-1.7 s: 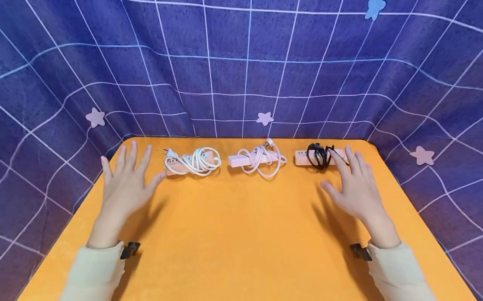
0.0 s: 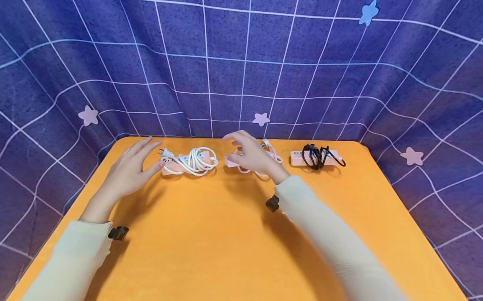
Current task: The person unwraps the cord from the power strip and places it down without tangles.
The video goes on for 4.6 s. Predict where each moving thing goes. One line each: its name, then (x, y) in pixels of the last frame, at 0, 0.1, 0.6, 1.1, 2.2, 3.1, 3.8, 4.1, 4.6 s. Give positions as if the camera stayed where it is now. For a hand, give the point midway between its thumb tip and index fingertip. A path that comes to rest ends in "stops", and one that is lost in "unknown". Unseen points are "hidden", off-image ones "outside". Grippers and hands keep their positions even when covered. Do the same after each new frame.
pink power strip with white cord: (188, 163) (188, 163) (188, 163) (188, 163) (186, 165) (184, 166) (185, 166) (185, 165) (205, 159)
left hand: (159, 152) (158, 153) (157, 154) (164, 154) (167, 161) (165, 161) (165, 161) (166, 159) (183, 151)
right hand: (220, 147) (215, 147) (204, 152) (198, 154) (195, 160) (190, 162) (189, 164) (191, 163) (214, 157)

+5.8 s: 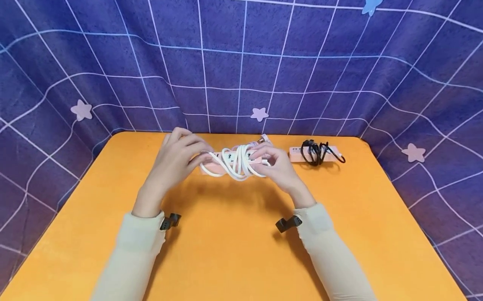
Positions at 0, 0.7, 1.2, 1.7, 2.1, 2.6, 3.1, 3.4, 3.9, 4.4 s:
pink power strip with white cord: (235, 162) (242, 154) (246, 147) (250, 142) (250, 140) (251, 139) (250, 140) (249, 139) (249, 142) (248, 144)
left hand: (206, 154) (210, 150) (215, 158) (215, 175) (215, 181) (214, 178) (213, 180) (213, 180) (210, 173) (208, 169)
right hand: (246, 162) (252, 157) (259, 150) (265, 147) (266, 147) (269, 145) (268, 146) stops

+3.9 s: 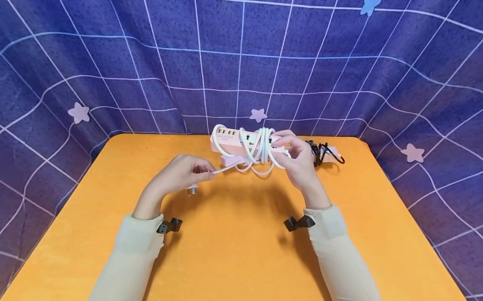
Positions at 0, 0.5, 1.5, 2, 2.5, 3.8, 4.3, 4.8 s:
left hand: (209, 176) (207, 171) (200, 149) (195, 144) (191, 140) (196, 150) (200, 161) (197, 178)

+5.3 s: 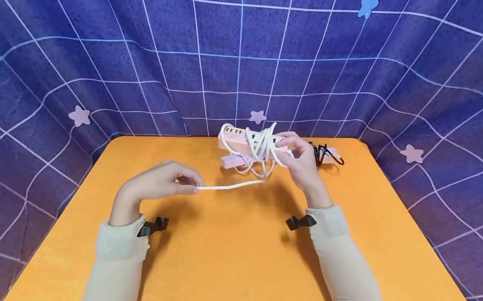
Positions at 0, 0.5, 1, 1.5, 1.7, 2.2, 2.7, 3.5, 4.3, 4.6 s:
left hand: (195, 191) (173, 215) (160, 229) (168, 232) (170, 228) (200, 193) (224, 181) (236, 185) (221, 166) (216, 159)

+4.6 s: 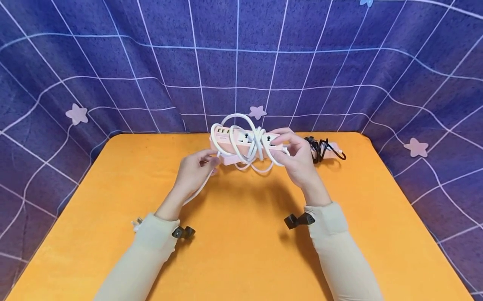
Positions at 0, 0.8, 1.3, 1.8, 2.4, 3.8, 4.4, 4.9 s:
left hand: (214, 156) (201, 136) (198, 122) (198, 119) (200, 137) (189, 208) (192, 222) (182, 228)

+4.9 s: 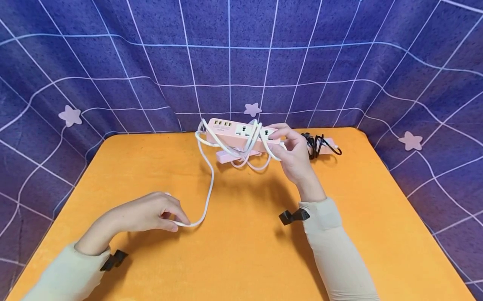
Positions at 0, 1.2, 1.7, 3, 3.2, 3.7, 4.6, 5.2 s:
left hand: (178, 228) (115, 207) (97, 201) (196, 163) (207, 166) (214, 170) (215, 185) (212, 188)

